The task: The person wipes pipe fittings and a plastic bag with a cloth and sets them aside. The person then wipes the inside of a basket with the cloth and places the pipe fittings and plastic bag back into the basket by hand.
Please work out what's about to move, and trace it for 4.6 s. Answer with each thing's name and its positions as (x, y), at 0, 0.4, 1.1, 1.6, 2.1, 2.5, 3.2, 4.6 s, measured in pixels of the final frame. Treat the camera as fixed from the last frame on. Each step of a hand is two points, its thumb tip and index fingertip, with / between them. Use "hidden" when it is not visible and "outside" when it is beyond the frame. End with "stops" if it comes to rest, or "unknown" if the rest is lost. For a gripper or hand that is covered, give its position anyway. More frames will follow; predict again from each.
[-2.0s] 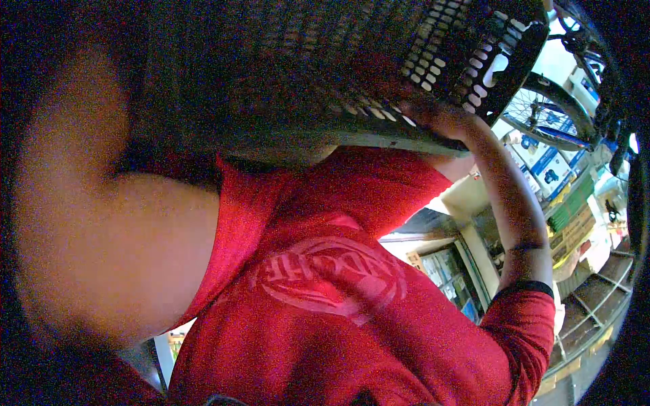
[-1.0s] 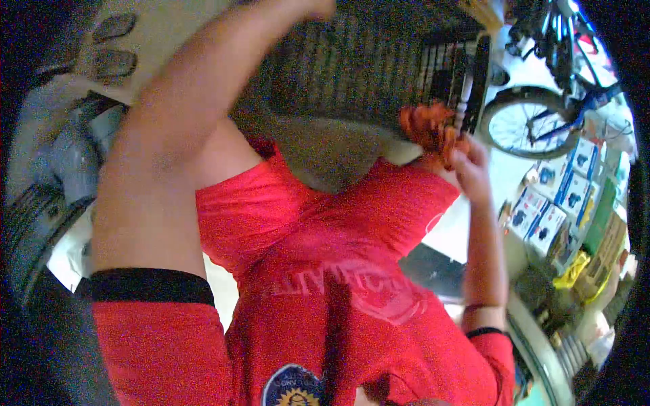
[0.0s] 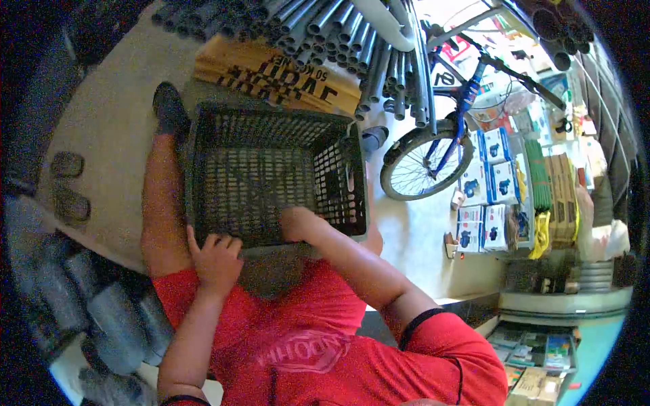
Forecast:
orange cloth: (271, 227) (230, 233) (253, 223) (302, 231) (324, 226) (335, 225) (329, 225) (187, 100)
left hand: (239, 256)/(236, 243) (242, 250)/(231, 232) (243, 256)/(236, 237) (242, 257)/(240, 224) unknown
right hand: (283, 235)/(286, 230) (232, 247)/(231, 237) (264, 235)/(260, 229) (304, 234)/(301, 229) (340, 223)/(344, 222) (343, 223)/(347, 224) (340, 223)/(343, 220) (188, 106)/(196, 106)

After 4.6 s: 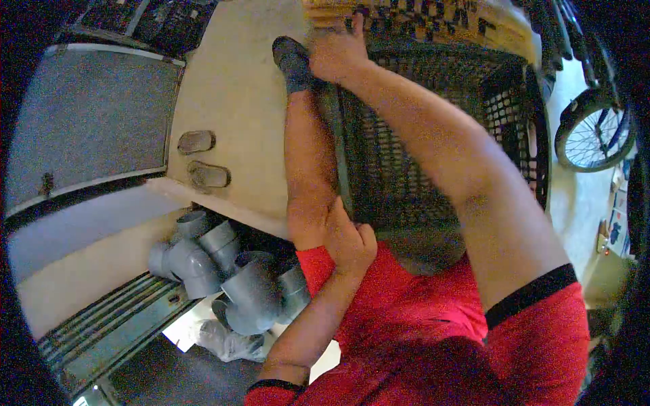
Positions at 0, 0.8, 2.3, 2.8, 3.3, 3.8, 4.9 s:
black plastic basket: (432, 142) (442, 141) (454, 138) (451, 138) (456, 137) (453, 135) (455, 148)
orange cloth: (310, 56) (335, 75) (536, 145) (518, 115) (529, 132) (534, 202) (473, 210)
left hand: (361, 223)/(337, 196) (360, 220)/(337, 192) (356, 215)/(337, 188) (357, 216)/(337, 188) (357, 215)/(335, 187) (355, 213)/(334, 186) (357, 204)/(339, 182)
right hand: (314, 63)/(325, 60) (328, 58)/(337, 61) (551, 146)/(557, 132) (523, 75)/(537, 62) (541, 139)/(561, 107) (539, 215)/(561, 190) (497, 234)/(496, 209)

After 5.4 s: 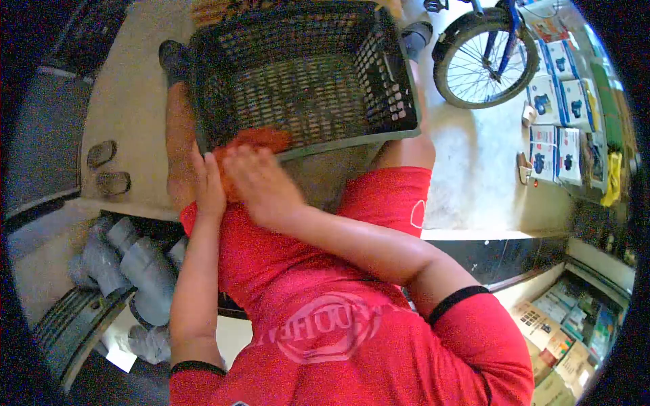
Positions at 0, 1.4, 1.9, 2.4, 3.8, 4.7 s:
black plastic basket: (300, 81) (256, 97) (280, 114) (297, 109) (296, 101) (301, 90)
orange cloth: (249, 152) (298, 137) (338, 72) (475, 213) (372, 159) (385, 139)
left hand: (206, 154)/(197, 142) (200, 158)/(194, 142) (212, 153)/(194, 141) (221, 147)/(194, 135) stops
right hand: (249, 186)/(238, 156) (295, 131)/(298, 122) (363, 53)/(357, 38) (457, 211)/(467, 221) (396, 154)/(398, 151) (338, 140)/(354, 128)

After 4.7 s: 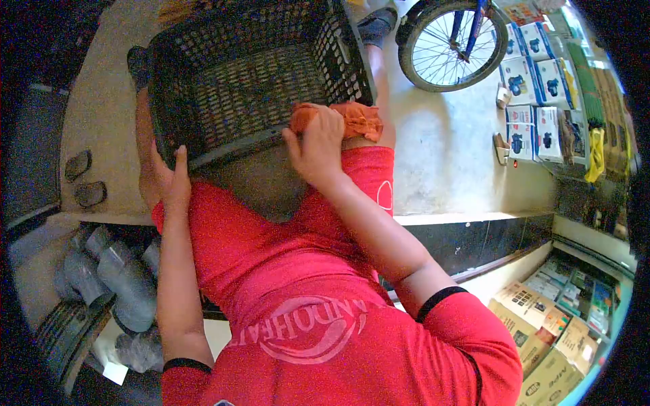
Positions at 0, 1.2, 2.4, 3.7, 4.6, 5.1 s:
black plastic basket: (259, 81) (260, 84) (256, 81) (250, 88) (250, 81) (244, 74)
orange cloth: (343, 120) (352, 116) (341, 135) (169, 185) (167, 178) (185, 94)
left hand: (182, 144)/(155, 137) (179, 151)/(155, 140) (178, 153)/(154, 137) (124, 168)/(161, 142) (136, 170)/(163, 148) (155, 160)/(151, 146)
right hand: (295, 125)/(310, 112) (335, 145)/(342, 116) (332, 154)/(332, 133) (184, 206)/(187, 199) (177, 178)/(178, 171) (180, 98)/(183, 91)

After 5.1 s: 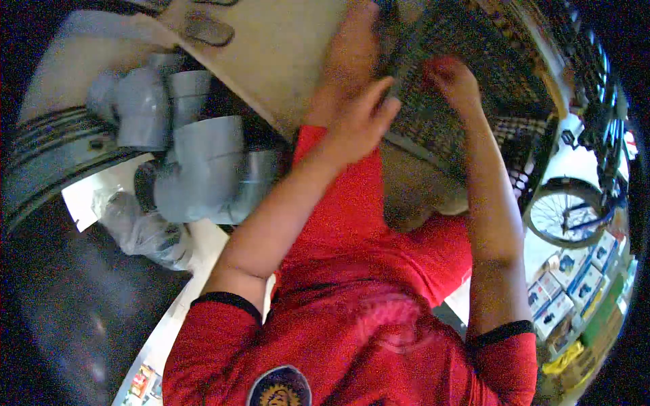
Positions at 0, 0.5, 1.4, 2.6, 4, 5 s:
orange cloth: (437, 71) (471, 306) hidden hidden hidden hidden
large gray pipe elbow: (201, 171) (201, 171) (159, 197) (502, 144) (414, 92) (402, 110)
left hand: (396, 106)/(388, 81) (263, 167)/(244, 119) (216, 279)/(81, 220) (384, 229)/(367, 137) (377, 210)/(375, 184) (373, 207)/(369, 186)
right hand: (432, 70)/(434, 65) (490, 303)/(489, 295) (477, 271)/(489, 247) (539, 210)/(509, 148) (419, 126)/(431, 112) (408, 114)/(407, 79)

